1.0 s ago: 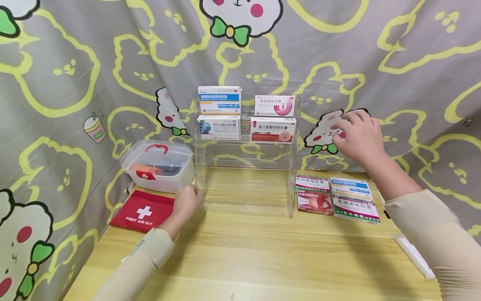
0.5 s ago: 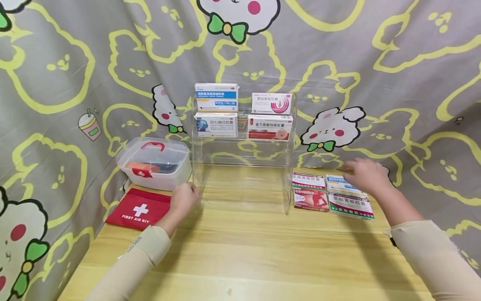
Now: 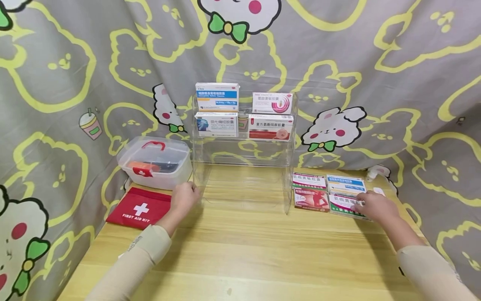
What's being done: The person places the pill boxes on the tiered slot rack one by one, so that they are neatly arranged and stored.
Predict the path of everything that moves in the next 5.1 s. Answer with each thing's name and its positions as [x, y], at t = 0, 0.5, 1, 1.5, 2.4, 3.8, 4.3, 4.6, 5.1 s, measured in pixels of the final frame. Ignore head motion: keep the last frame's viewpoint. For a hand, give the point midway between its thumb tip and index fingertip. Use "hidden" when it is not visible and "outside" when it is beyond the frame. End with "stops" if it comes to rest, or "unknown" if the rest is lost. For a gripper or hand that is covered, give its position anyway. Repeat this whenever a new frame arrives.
white medicine box with magenta and green stripes: [349, 206] [349, 206] [349, 208] [350, 208] [357, 195] [297, 140] [238, 143] [225, 142] [216, 147]
right hand: [357, 207] [356, 209] [363, 212] [363, 211] [377, 194] [321, 138] [258, 136] [242, 136] [231, 142]

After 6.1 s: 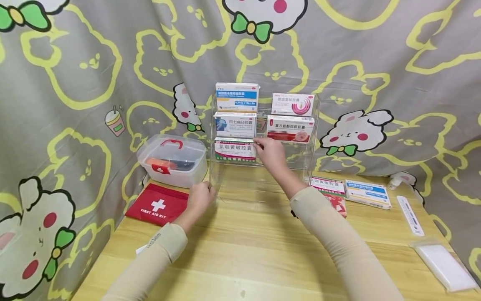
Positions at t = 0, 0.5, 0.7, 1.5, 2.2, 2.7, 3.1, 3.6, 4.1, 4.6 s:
red medicine box: [337, 205] [337, 205] [337, 205] [337, 205] [330, 206] [330, 210] [330, 212] [334, 213] [347, 191] [349, 171]
right hand: [253, 142] [262, 136] [282, 127] [349, 167] [336, 208] [336, 210] [339, 214] [346, 206] [363, 189] [368, 166]

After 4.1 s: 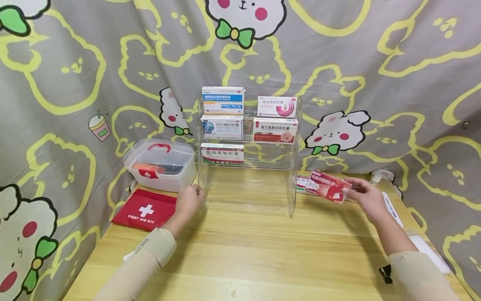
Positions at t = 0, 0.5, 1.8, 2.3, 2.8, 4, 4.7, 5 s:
red medicine box: [328, 186] [328, 167] [272, 140] [271, 150] [272, 152] stops
right hand: [345, 186] [348, 164] [287, 134] [284, 144] [286, 147] [310, 124] [348, 157] unknown

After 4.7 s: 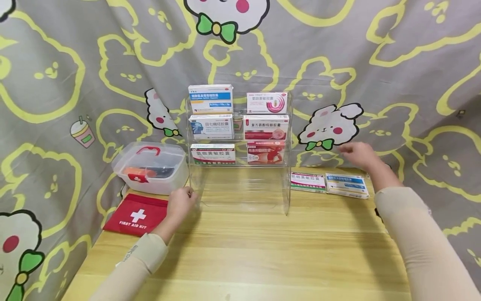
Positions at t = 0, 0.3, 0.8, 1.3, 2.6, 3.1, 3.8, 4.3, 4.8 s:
blue and white medicine box: [347, 186] [347, 186] [345, 186] [343, 191] [358, 168] [338, 158] [249, 160] [219, 165] [211, 174]

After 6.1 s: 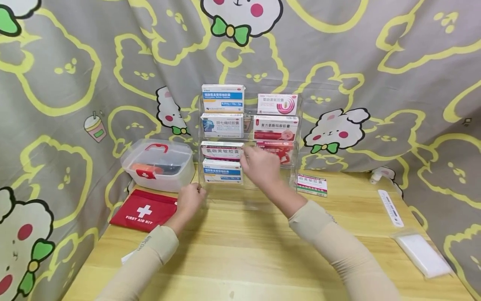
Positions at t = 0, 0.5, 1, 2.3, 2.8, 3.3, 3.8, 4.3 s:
white medicine box with magenta and green stripes: [312, 186] [312, 186] [312, 186] [310, 184] [314, 186] [326, 172] [329, 155] [322, 148]
right hand: [243, 149] [298, 113] [324, 130] [321, 185] [326, 190] [344, 171] [351, 157] [343, 149]

